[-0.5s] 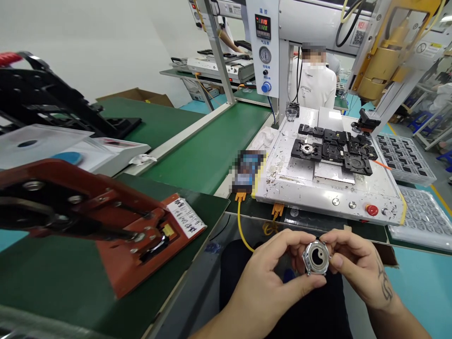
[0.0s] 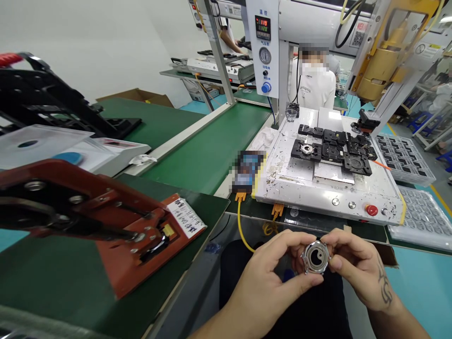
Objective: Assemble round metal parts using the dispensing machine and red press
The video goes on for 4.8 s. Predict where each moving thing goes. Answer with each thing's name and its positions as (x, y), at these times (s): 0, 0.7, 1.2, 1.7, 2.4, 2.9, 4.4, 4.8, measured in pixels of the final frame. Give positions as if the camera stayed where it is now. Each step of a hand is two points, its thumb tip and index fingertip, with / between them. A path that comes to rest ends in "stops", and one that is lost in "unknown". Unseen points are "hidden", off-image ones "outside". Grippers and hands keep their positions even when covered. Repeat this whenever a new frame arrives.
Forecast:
round silver watch case: (316, 257) (314, 253) (313, 255) (312, 249) (318, 247) (308, 242) (290, 247) (296, 234)
left hand: (322, 278)/(317, 245) (320, 276)/(315, 239) (323, 276)/(314, 246) (316, 265)/(314, 239) (316, 261)/(320, 236) (306, 252)/(308, 233) (289, 259)/(291, 246) (297, 243)/(297, 230)
right hand: (327, 260)/(322, 244) (326, 257)/(320, 241) (325, 258)/(320, 242) (324, 254)/(318, 240) (329, 254)/(324, 239) (391, 210)/(398, 213) (313, 247)/(304, 245) (320, 239)/(313, 238)

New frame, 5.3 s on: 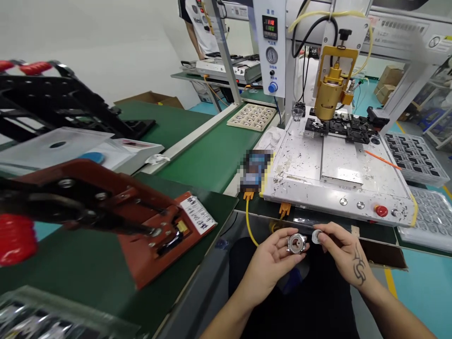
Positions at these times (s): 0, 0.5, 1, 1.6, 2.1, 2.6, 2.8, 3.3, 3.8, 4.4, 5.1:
round silver watch case: (297, 244) (296, 250) (297, 253) (300, 254) (301, 254) (302, 253) (302, 254) (296, 251) (291, 248) (290, 249) (282, 254)
silver case back disc: (317, 236) (315, 250) (305, 253) (302, 257) (302, 256) (302, 256) (302, 256) (296, 250) (291, 248) (290, 249) (282, 254)
left hand: (304, 257)/(298, 234) (291, 251)/(298, 236) (292, 252)/(301, 238) (296, 255)/(304, 240) (298, 253)/(307, 239) (299, 253)/(307, 240) (299, 255)/(307, 240) (294, 255)/(296, 229) (293, 256)/(295, 248) (292, 256)/(294, 253) (286, 251)/(285, 251)
right hand: (318, 234)/(312, 230) (316, 244)/(319, 251) (309, 248)/(316, 257) (304, 252)/(312, 261) (306, 251)/(313, 259) (306, 251)/(313, 260) (307, 250)/(313, 260) (302, 252)/(297, 251) (292, 248)/(293, 248) (291, 250)/(294, 253) (290, 248)/(284, 251)

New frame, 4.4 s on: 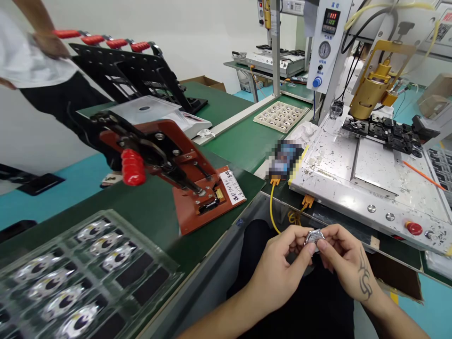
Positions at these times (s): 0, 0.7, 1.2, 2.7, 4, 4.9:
round silver watch case: (314, 237) (308, 239) (309, 236) (226, 191) (202, 208) (202, 208)
round silver watch case: (209, 203) (209, 203) (209, 203) (194, 207) (4, 321) outside
silver case back disc: (314, 237) (308, 239) (309, 236) (215, 196) (158, 220) hidden
red-handled press lever: (133, 167) (133, 167) (133, 167) (133, 167) outside (130, 165)
left hand: (316, 244)/(317, 242) (313, 238)/(308, 238) (311, 238)/(310, 237) (203, 204)/(201, 203) (97, 293)/(111, 263) (152, 288)/(149, 264)
right hand: (317, 238)/(316, 242) (315, 236)/(307, 238) (312, 239)/(307, 233) (228, 200)/(226, 192) unknown

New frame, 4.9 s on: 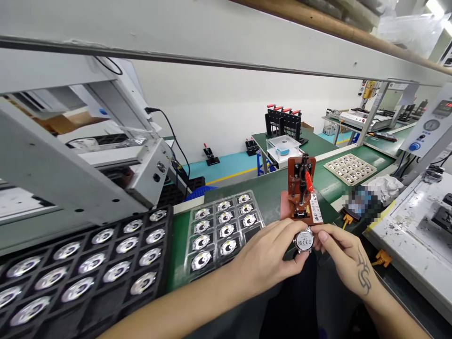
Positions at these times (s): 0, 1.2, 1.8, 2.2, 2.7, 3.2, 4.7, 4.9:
round silver watch case: (304, 240) (92, 316) (99, 309) hidden hidden hidden hidden hidden
round silver watch case: hidden hidden hidden outside outside (451, 219) (433, 321) (415, 326)
round silver watch case: (228, 247) (228, 247) (226, 237) (359, 247) outside outside outside outside
left hand: (301, 247)/(309, 232) (124, 298)/(120, 295) (237, 241)/(229, 246) (357, 246)/(367, 251) (442, 239)/outside (447, 227)/(450, 218) (423, 324)/(435, 313) (407, 333)/(425, 331)
right hand: (319, 234)/(308, 237) (313, 286)/(312, 275) (340, 291)/(333, 283) (355, 263)/(353, 234) outside outside outside outside

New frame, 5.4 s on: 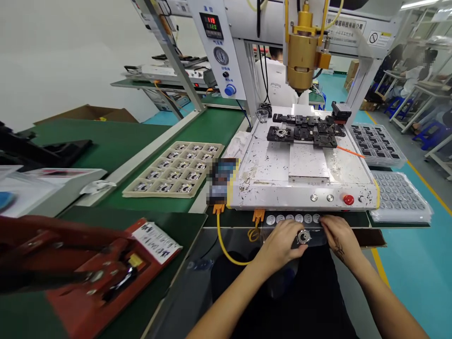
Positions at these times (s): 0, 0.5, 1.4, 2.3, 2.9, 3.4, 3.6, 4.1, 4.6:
round silver watch case: (304, 236) (310, 241) (302, 238) (290, 244) (278, 253) (274, 257) (275, 258) (279, 260) (281, 259)
silver case back disc: hidden hidden hidden (312, 235) (302, 248) (294, 251) (287, 254) (280, 262) (280, 262)
left hand: (302, 244)/(307, 231) (309, 250)/(316, 237) (301, 247)/(307, 234) (296, 255)/(290, 235) (270, 254)/(279, 238) (267, 258)/(277, 240) (268, 260)/(278, 241) (273, 262)/(283, 242) (276, 260)/(286, 243)
right hand: (325, 224)/(316, 221) (320, 231)/(314, 225) (327, 232)/(320, 230) (309, 233)/(312, 235) (302, 241)/(308, 251) (294, 243)/(302, 253) (289, 249)/(297, 257) (282, 255)/(291, 264) (284, 254)/(292, 263)

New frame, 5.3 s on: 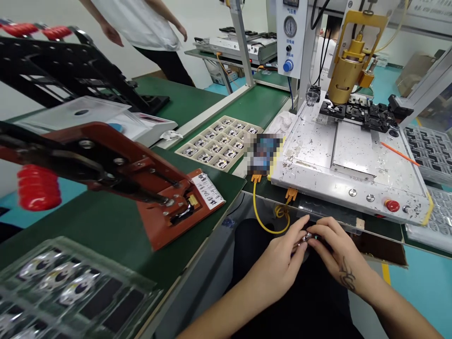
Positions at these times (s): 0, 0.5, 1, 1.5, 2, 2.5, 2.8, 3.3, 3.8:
round silver watch case: (181, 215) (181, 215) (181, 215) (181, 215) (181, 215) (177, 211) (173, 212) outside outside
round silver watch case: (308, 236) (303, 231) (298, 233) (287, 243) (179, 243) (149, 216) (161, 211) (119, 236) (21, 284)
silver case back disc: hidden hidden hidden hidden hidden (172, 213) (168, 214) outside outside
silver case back disc: (308, 235) (303, 231) (298, 233) (287, 243) (179, 243) (149, 216) (161, 211) (119, 236) (21, 284)
red-handled press lever: (39, 187) (39, 187) (39, 187) (39, 187) outside outside outside outside hidden
left hand: (309, 244)/(312, 218) (303, 235)/(304, 228) (301, 237)/(301, 239) (268, 242)/(271, 228) unknown
right hand: (313, 240)/(306, 234) (304, 230)/(303, 229) (300, 234)/(302, 236) (296, 246)/(282, 226) (242, 217)/(231, 199) (200, 208)/(192, 196) (195, 206)/(192, 198) (175, 220)/(171, 213) unknown

